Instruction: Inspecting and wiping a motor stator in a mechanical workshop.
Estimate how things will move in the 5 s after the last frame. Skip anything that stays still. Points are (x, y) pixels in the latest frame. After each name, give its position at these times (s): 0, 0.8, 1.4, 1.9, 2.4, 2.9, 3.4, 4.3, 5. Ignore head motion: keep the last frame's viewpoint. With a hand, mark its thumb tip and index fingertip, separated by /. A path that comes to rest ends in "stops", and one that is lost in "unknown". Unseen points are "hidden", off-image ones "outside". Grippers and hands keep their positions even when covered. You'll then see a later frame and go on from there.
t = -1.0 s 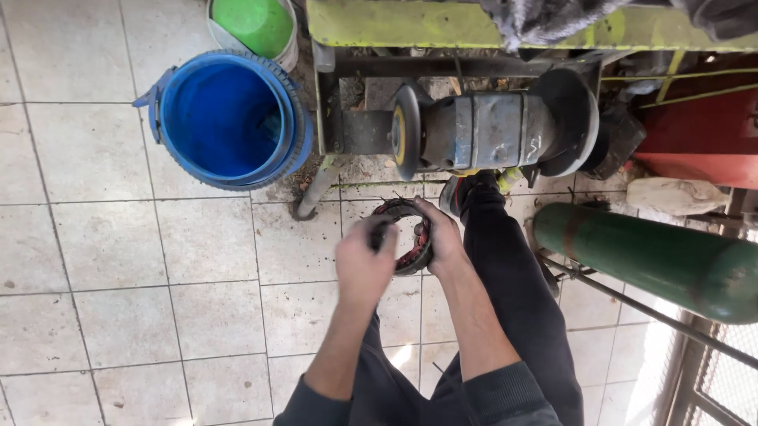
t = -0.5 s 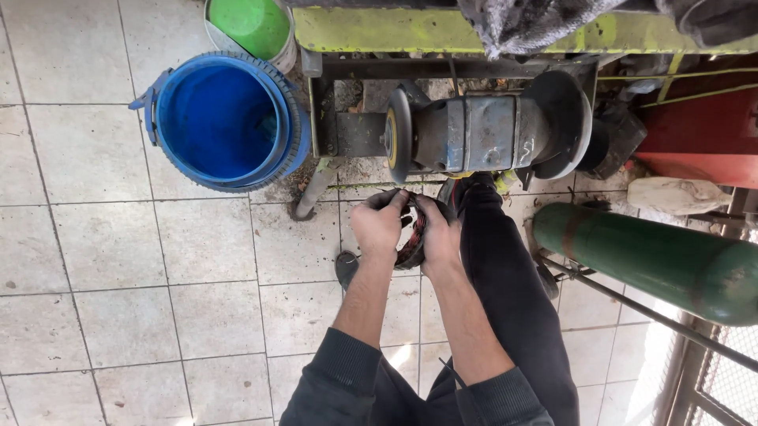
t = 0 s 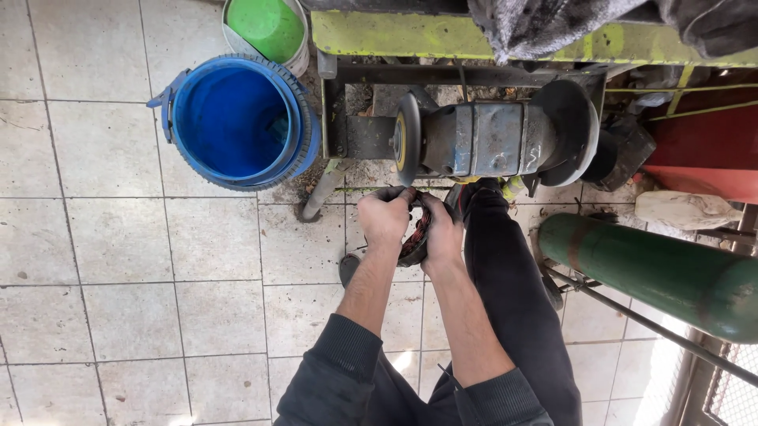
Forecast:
ring-shaped motor stator: (404, 227) (398, 232) (403, 233) (391, 227) (381, 244) (377, 249) (372, 243) (374, 239) (351, 283)
small dark wiping cloth: (399, 196) (392, 195) (400, 195) (419, 240) (374, 253) (423, 212) (424, 210) (427, 206) (448, 199)
left hand: (409, 193)/(405, 193) (399, 189)/(394, 192) (402, 191)/(400, 192) (431, 238)/(412, 241) (331, 215)/(353, 223) (348, 210)/(356, 219) (346, 204)/(356, 213) (342, 199)/(354, 207) (306, 248)/(332, 255)
right hand: (424, 192)/(427, 200) (419, 197)/(414, 214) (412, 188)/(421, 209) (430, 212)/(421, 216) (419, 210)/(402, 222) (402, 212)/(401, 205) (398, 209)/(403, 206) (396, 206)/(422, 195) (411, 207)/(457, 179)

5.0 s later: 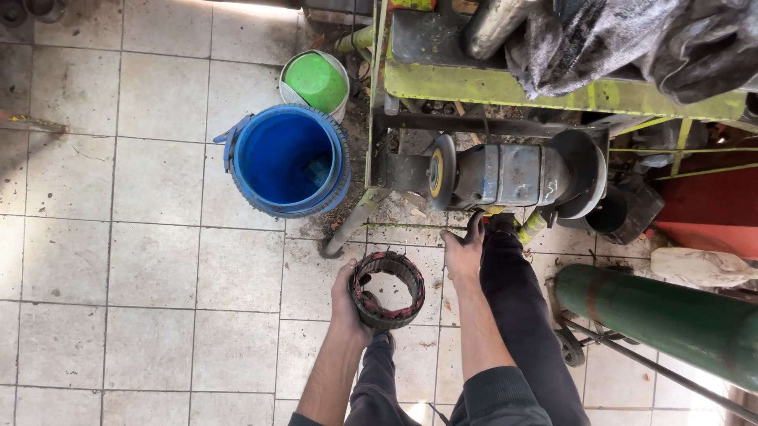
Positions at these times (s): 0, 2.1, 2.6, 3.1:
ring-shaped motor stator: (387, 290) outside outside (314, 383)
small dark wiping cloth: (473, 226) hidden hidden (334, 310)
left hand: (352, 253)/(369, 266) outside outside outside

